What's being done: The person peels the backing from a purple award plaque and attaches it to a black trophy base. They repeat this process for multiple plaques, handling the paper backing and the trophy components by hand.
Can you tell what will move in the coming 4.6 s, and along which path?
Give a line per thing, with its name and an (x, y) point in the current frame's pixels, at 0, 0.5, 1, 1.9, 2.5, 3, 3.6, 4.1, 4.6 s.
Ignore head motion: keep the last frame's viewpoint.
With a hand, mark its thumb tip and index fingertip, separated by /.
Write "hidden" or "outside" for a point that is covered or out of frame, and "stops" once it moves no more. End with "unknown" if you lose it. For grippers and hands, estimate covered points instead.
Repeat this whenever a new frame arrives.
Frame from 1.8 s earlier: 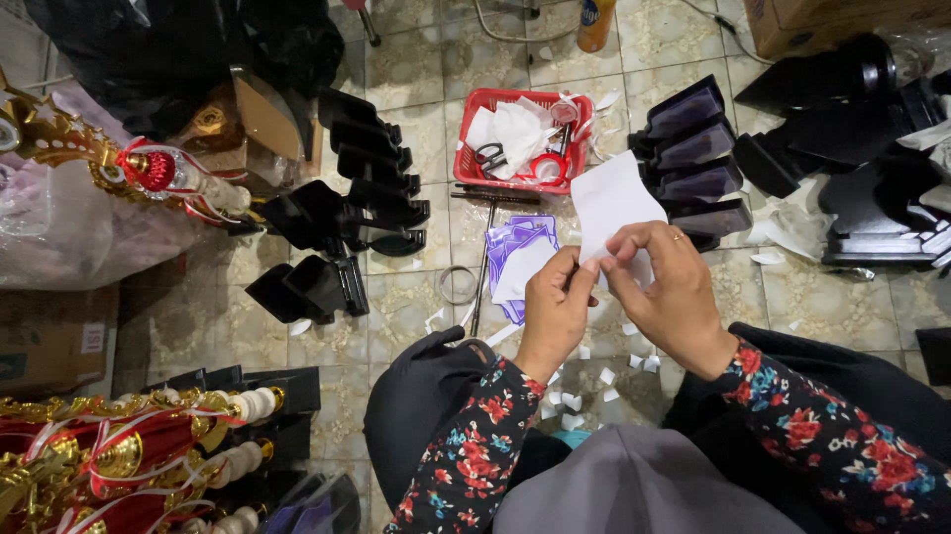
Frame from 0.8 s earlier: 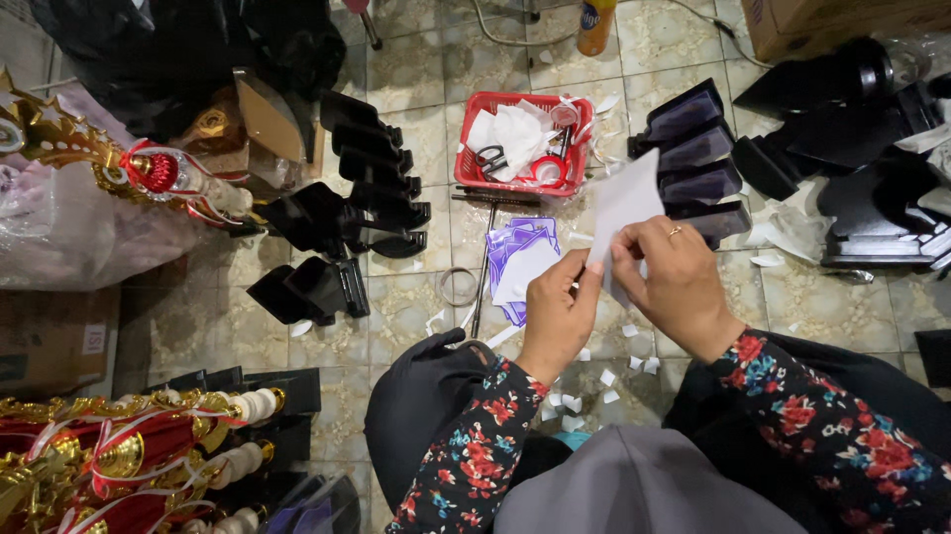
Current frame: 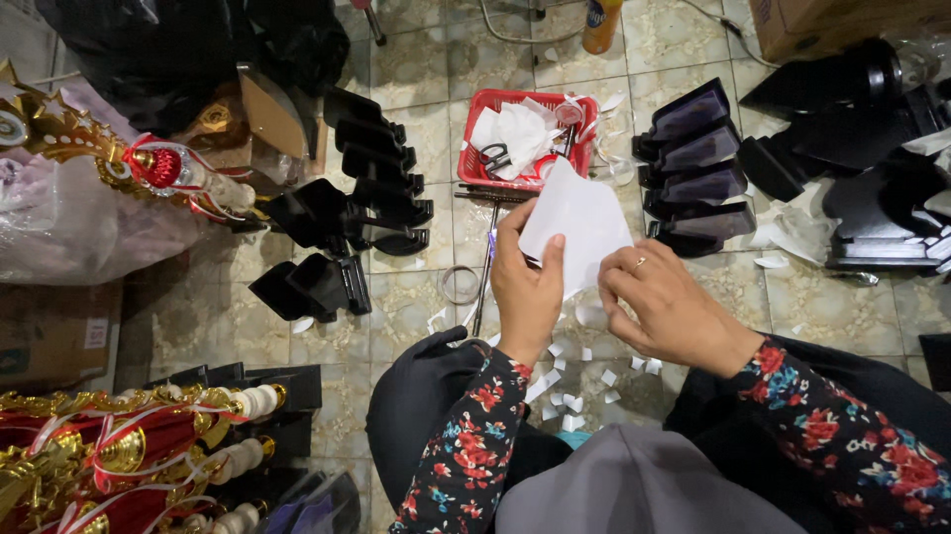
purple award plaque with white back: (576, 225) (636, 241) (638, 216) (643, 212) (655, 212) (652, 211) (652, 227) (602, 247) (572, 215)
left hand: (558, 245)/(532, 216) (597, 262)/(588, 254) (594, 268)/(602, 260) (598, 268)/(604, 261) (598, 270)/(606, 262) (612, 274)/(615, 264) (598, 268)/(604, 259) (612, 285)/(614, 271) (525, 236)/(515, 233)
right hand: (604, 312)/(620, 309) (613, 283)/(623, 267) (606, 272)/(628, 255) (609, 273)/(624, 252) (617, 259)/(623, 256) (624, 262)/(636, 263) (609, 269)/(611, 265) (625, 277)/(632, 270) (641, 333)/(632, 316)

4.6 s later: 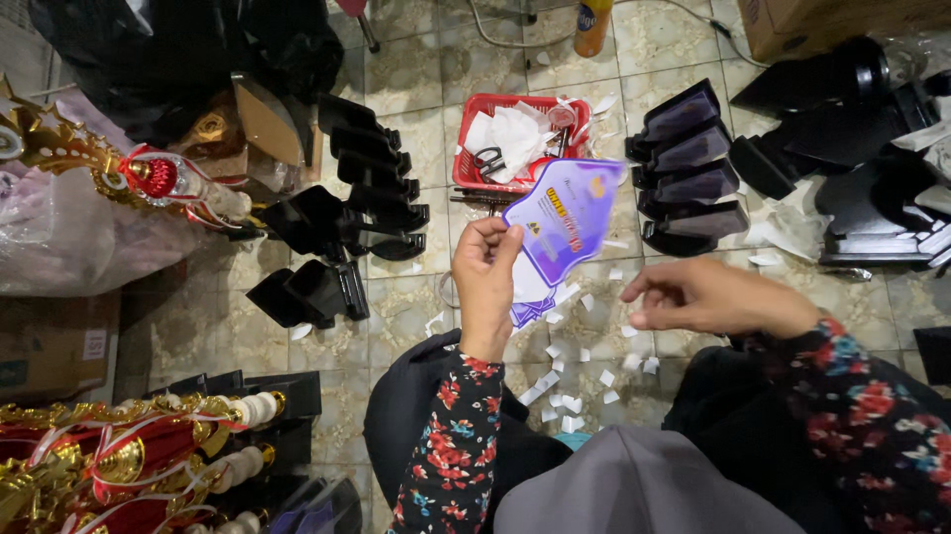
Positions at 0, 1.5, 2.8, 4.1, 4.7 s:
purple award plaque with white back: (565, 217) (562, 255) (578, 279) (594, 241) (597, 234)
left hand: (518, 239)/(509, 236) (538, 174)/(584, 181) (554, 188)/(566, 183) (317, 306)/(255, 308) (303, 301)/(300, 302)
right hand: (636, 332)/(627, 316) (609, 251)/(596, 214) (619, 264)/(601, 227) (642, 263)/(644, 247) (650, 244)/(648, 233)

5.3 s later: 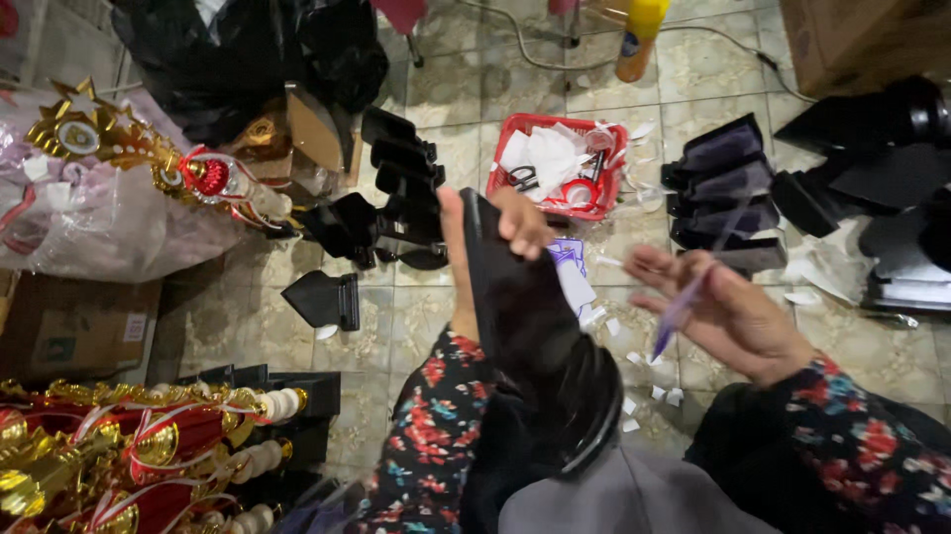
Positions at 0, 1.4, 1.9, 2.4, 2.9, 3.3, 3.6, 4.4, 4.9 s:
purple award plaque with white back: (695, 285) (636, 251) (627, 258) (623, 257) (622, 259) (623, 260) (621, 258) (624, 259) (635, 266)
black trophy base: (535, 326) (611, 280) (609, 282) (611, 281) (612, 284) (614, 283) (613, 283) (617, 284) (626, 288)
left hand: (446, 202)/(509, 246) (539, 268)/(577, 258) (548, 268)/(598, 255) (550, 269)/(599, 259) (555, 272)/(602, 263) (573, 279)/(589, 256) (595, 292)/(591, 259) (598, 296)/(597, 265) (605, 301)/(606, 269)
right hand: (714, 287)/(696, 287) (693, 264)/(687, 274) (686, 270)/(685, 273) (681, 264)/(685, 269) (677, 263)/(681, 274) (674, 263)/(681, 275) (673, 264)/(682, 277) (676, 264)/(683, 273) (679, 275)/(702, 282)

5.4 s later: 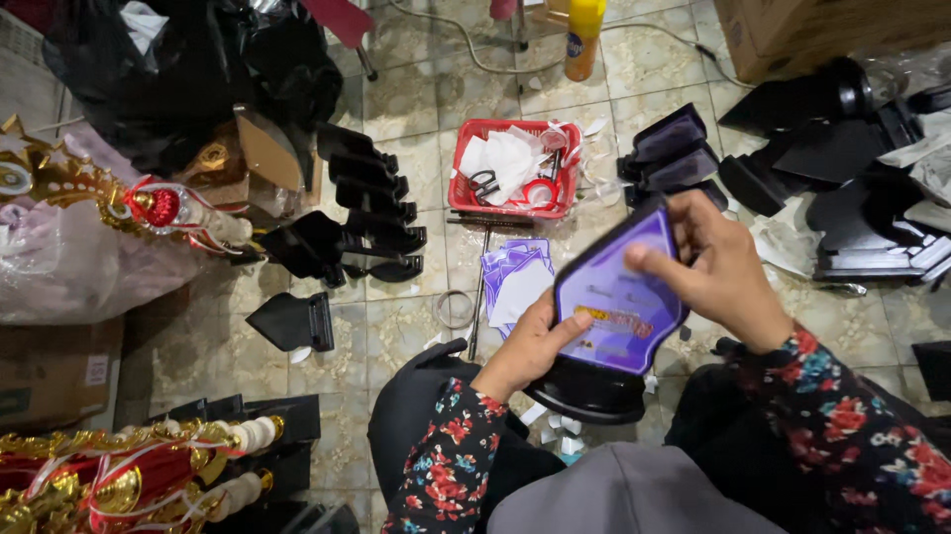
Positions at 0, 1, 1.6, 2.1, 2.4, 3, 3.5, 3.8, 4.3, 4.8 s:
purple award plaque with white back: (620, 297) (667, 372) (684, 309) (690, 276) (685, 275) (685, 275) (685, 275) (685, 275) (685, 275) hidden
black trophy base: (609, 316) (650, 380) (673, 315) (681, 288) (668, 285) (698, 285) stops
purple award plaque with white back: (520, 292) (520, 292) (520, 292) (520, 292) (520, 292) (520, 292) (491, 207) (454, 155) (480, 260) (514, 300)
left hand: (589, 323)/(591, 298) (610, 410)/(622, 352) (548, 378)/(551, 328) (517, 369)/(513, 325) (509, 365)/(501, 324) (514, 382)/(505, 338) (513, 382)/(505, 339) (521, 375)/(518, 333) (546, 338)/(539, 311) (512, 312)/(528, 318)
right hand: (634, 263)/(653, 240) (682, 373)/(674, 338) (707, 331)/(697, 313) (717, 294)/(696, 280) (667, 302)/(678, 272) (572, 309)/(571, 306) (559, 321)/(576, 317) (553, 303)/(560, 296) (560, 300)/(572, 288) (602, 336)/(635, 299)

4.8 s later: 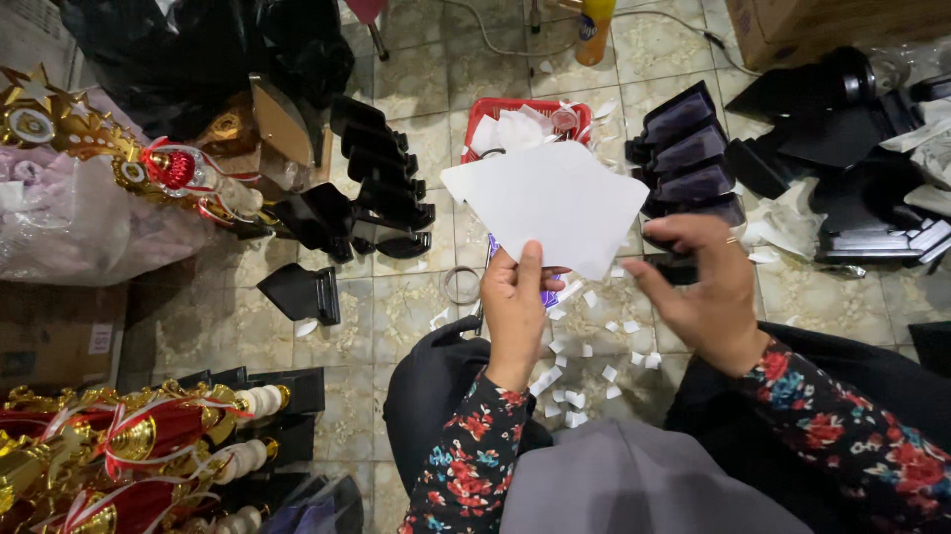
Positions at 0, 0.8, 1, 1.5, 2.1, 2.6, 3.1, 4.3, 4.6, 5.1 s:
purple award plaque with white back: (550, 205) (573, 206) (570, 199) (559, 217) (476, 195) (554, 215) (558, 209) (562, 214) (548, 220) (604, 232)
left hand: (533, 249)/(547, 258) (570, 256)/(584, 246) (565, 247)/(578, 234) (560, 261)/(566, 261) (482, 236)/(480, 239) (552, 250)/(545, 243) (576, 257)/(589, 258) (579, 273)/(592, 278) (552, 257)/(561, 250) (603, 292)/(601, 272)
right hand: (620, 272)/(654, 233) (612, 275)/(622, 258) (612, 271)/(621, 255) (601, 267)/(612, 267) (612, 272)/(636, 280) (615, 262)/(616, 230) (618, 256)/(627, 239) (619, 251)/(628, 253) (629, 277)/(639, 277) (648, 242)/(652, 217)

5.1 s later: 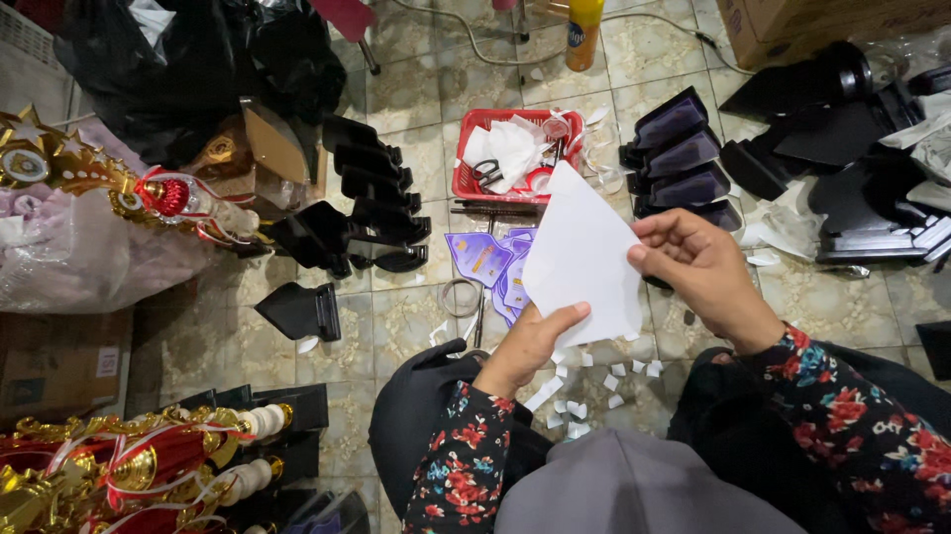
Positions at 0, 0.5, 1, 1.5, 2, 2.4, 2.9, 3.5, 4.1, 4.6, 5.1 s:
purple award plaque with white back: (582, 260) (586, 278) (582, 276) (577, 284) (611, 322) (596, 206) (524, 234) (535, 250) (551, 257) (557, 260) (550, 247)
left hand: (592, 310)/(591, 288) (568, 286)/(567, 280) (569, 284)/(569, 280) (554, 273)/(557, 270) (598, 325)/(595, 280) (518, 262)/(432, 241) (547, 277)/(552, 279) (551, 287)/(553, 292) (560, 294)/(561, 296) (564, 292)/(565, 294) (555, 289)/(557, 294)
right hand: (635, 259)/(638, 234) (635, 263)/(636, 249) (631, 256)/(634, 253) (612, 286)/(624, 287) (623, 276)/(626, 252) (680, 228)/(686, 218) (613, 284)/(632, 251) (580, 333)/(566, 330) (573, 338)/(572, 325) (577, 339)/(578, 315) (580, 333)/(587, 314)

